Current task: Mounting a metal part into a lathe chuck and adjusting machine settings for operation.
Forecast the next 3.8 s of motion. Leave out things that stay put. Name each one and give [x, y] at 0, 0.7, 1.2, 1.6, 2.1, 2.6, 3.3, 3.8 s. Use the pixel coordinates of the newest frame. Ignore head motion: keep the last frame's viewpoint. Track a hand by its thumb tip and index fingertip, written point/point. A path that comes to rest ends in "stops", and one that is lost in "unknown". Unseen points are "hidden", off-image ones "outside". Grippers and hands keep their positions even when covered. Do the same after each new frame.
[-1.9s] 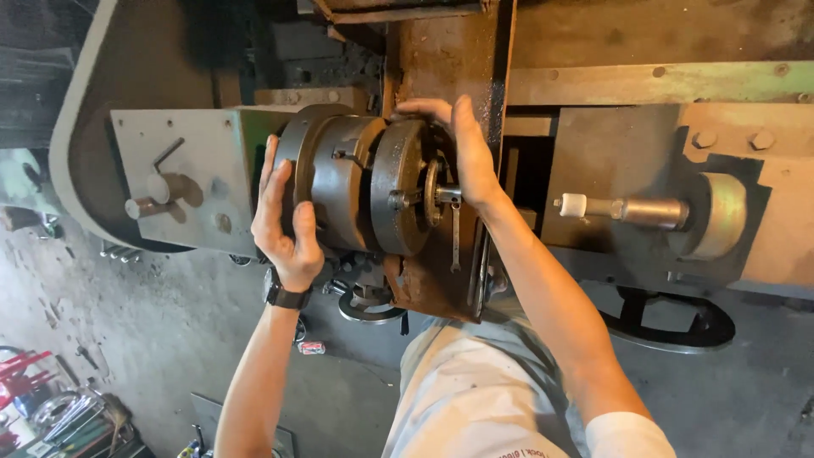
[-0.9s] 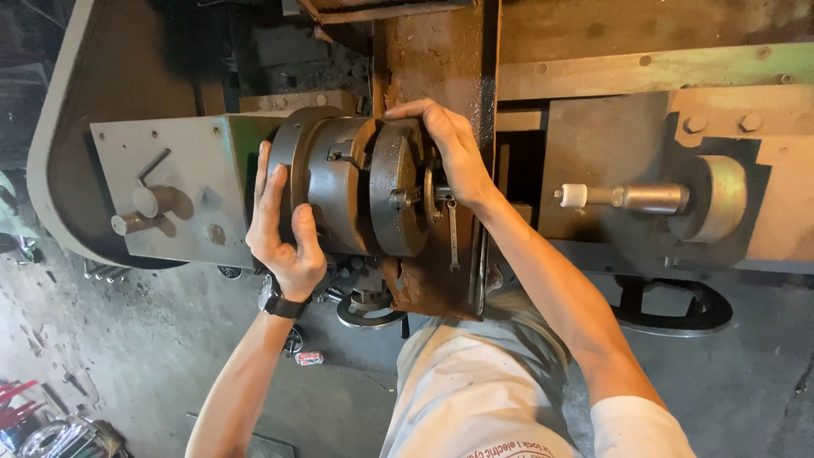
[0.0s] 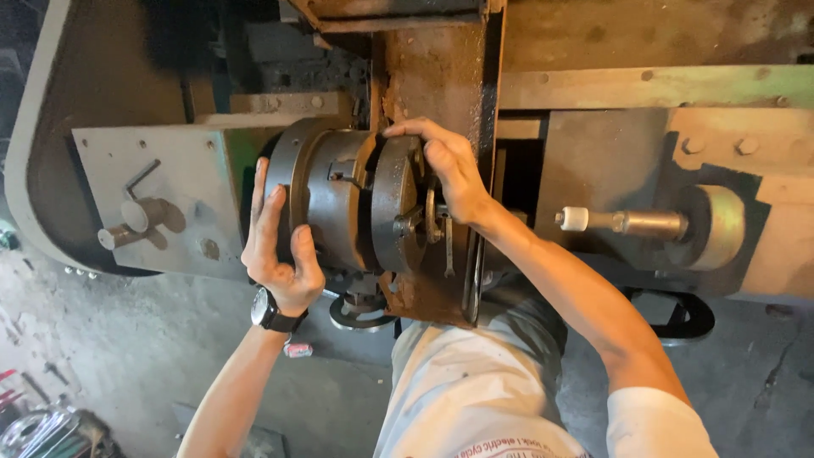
round lathe chuck: [352, 198] [334, 246] [318, 276] [305, 278] [282, 276] [367, 148] [353, 167] [352, 165]
long metal chuck wrench: [474, 277] [474, 277] [474, 277] [458, 277] [409, 380] [393, 294] [392, 295] [407, 314]
left hand: [296, 223]/[278, 185] [285, 240]/[262, 210] [286, 245]/[248, 236] [281, 265]/[251, 256] [375, 290]/[383, 294] [463, 178]/[467, 163] [460, 209]/[447, 183] [471, 214]/[446, 180]
right hand: [431, 138]/[385, 131] [500, 230]/[509, 222] [440, 332]/[463, 320] [449, 316]/[480, 282] [399, 401]/[407, 413] [379, 322]/[377, 304] [380, 315]/[370, 307] [408, 356]/[402, 368]

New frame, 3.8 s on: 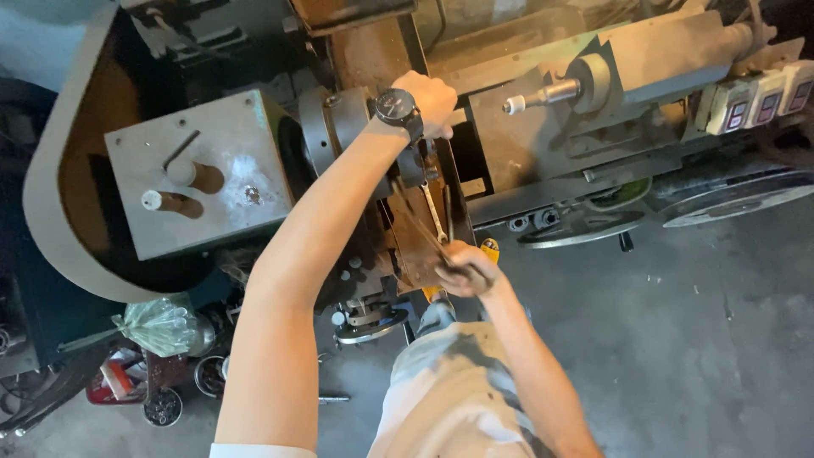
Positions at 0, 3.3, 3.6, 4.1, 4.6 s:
curved green chuck guard: [354, 13] [410, 131] [410, 145] stops
large handwheel with crank handle: [582, 229] [573, 234] [618, 228] stops
grinding spindle carriage with motor: [661, 57] [527, 97] [635, 73] stops
left hand: [452, 137]/[426, 119] [442, 268]/[399, 277] [577, 277]/[558, 267] [662, 136]/[659, 102] [665, 131]/[660, 102]
right hand: [446, 262]/[444, 275] [610, 234]/[618, 236] [702, 196]/[715, 188] [711, 128]/[754, 87] [741, 108]/[745, 95]

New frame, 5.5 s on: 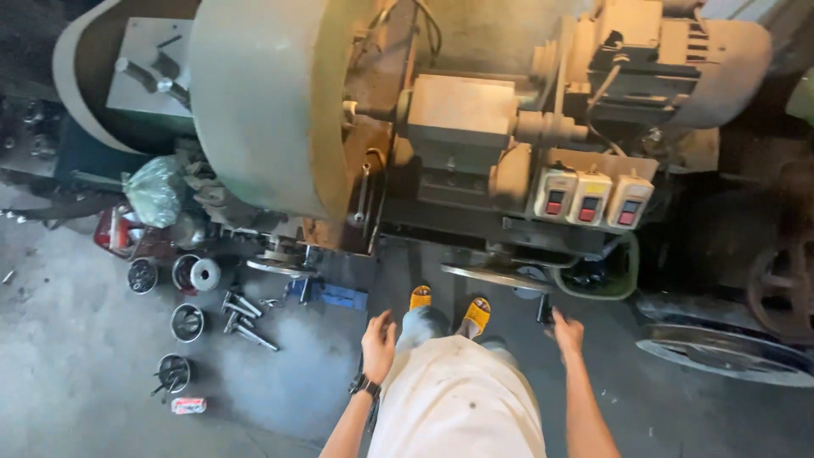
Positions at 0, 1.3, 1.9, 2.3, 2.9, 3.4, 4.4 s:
left hand: [394, 323]/[391, 311] [300, 288]/[254, 274] [299, 278]/[262, 266] [302, 277]/[264, 267] [297, 286]/[266, 267] [297, 284]/[265, 264] [294, 291]/[265, 268]
right hand: [552, 307]/[551, 316] [439, 301]/[442, 311] [539, 317]/[544, 325] [484, 314]/[492, 320] [480, 315]/[486, 320] [542, 319]/[546, 327] [517, 322]/[521, 328]

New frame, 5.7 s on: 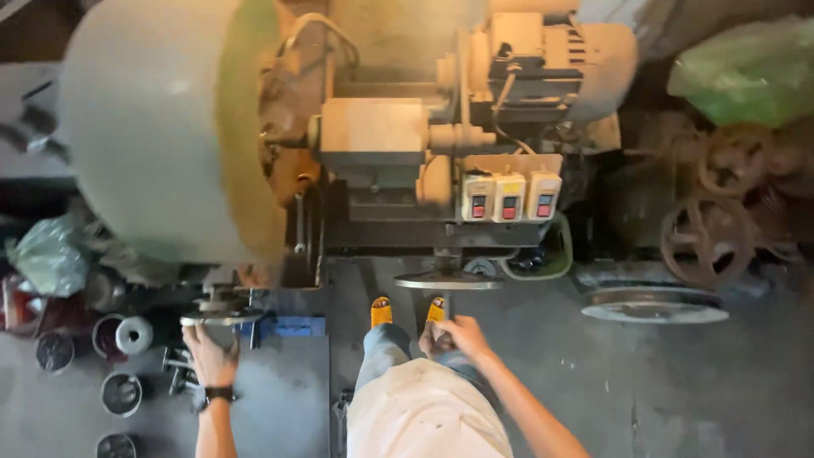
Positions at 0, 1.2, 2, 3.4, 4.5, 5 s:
curved green chuck guard: [172, 134] [172, 134] [172, 134] [186, 133] hidden [222, 8]
large handwheel with crank handle: [448, 281] [420, 276] [420, 276] [426, 278] [406, 259] [427, 276]
left hand: [239, 335]/[199, 321] [362, 319]/[351, 297] [477, 238]/[489, 212] [196, 248]/[124, 236] unknown
right hand: [437, 324]/[444, 336] [435, 322]/[448, 320] [504, 249]/[515, 213] [472, 316]/[472, 304] unknown

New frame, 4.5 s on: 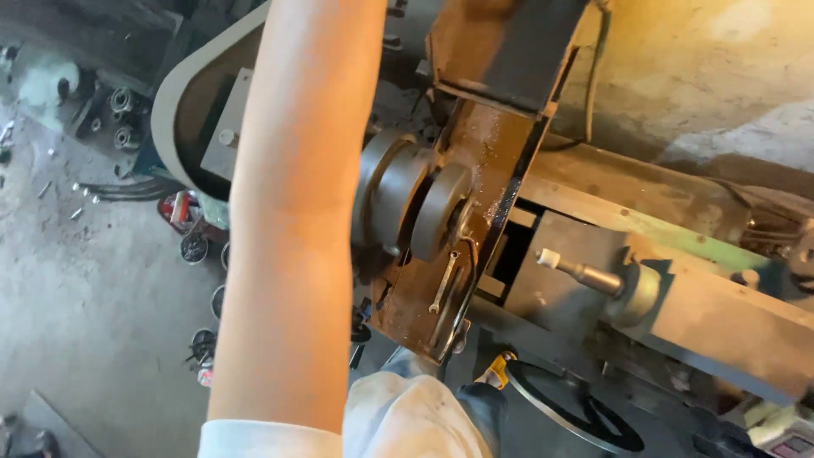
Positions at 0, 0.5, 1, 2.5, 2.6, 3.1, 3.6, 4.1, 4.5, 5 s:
small splined metal part: [281, 181] [281, 181] [280, 198] [490, 242] [486, 236] [473, 221] [470, 223] stops
round lathe chuck: [407, 197] [407, 197] [407, 197] [420, 184] stops

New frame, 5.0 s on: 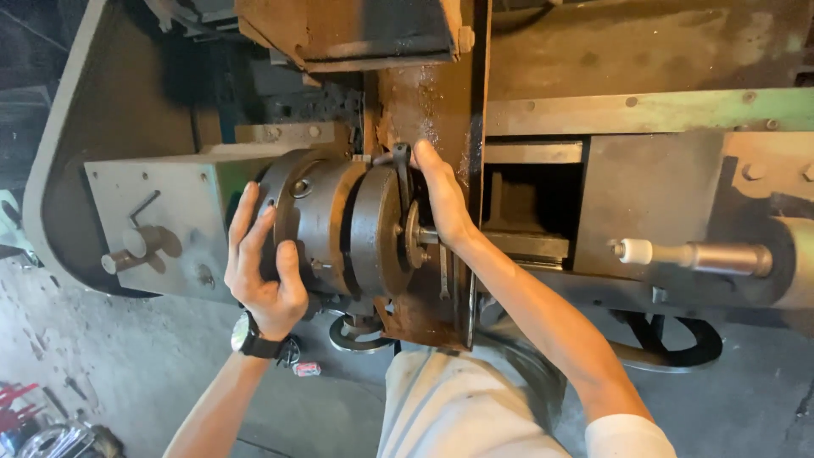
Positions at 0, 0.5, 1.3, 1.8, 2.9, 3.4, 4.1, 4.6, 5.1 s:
round lathe chuck: [341, 226] [341, 228] [343, 224] [330, 234] [314, 269] [348, 193] [349, 185] [345, 180] [339, 175]
long metal chuck wrench: hidden hidden [470, 311] [470, 311] [443, 312] [384, 354] [390, 328] [385, 326] [376, 316]
left hand: [285, 237]/[272, 207] [282, 239]/[250, 203] [280, 240]/[249, 207] [274, 242]/[244, 216] [260, 266]/[219, 245] [435, 228]/[444, 217] [438, 218]/[430, 215] [437, 206]/[429, 209] [449, 215]/[443, 192]
right hand: [406, 134]/[386, 141] [406, 138]/[393, 145] [403, 155]/[377, 186] [481, 259]/[489, 260] [431, 314]/[440, 309] [392, 387]/[365, 377] [373, 346]/[362, 339] [377, 341]/[362, 338] [374, 331]/[362, 331]

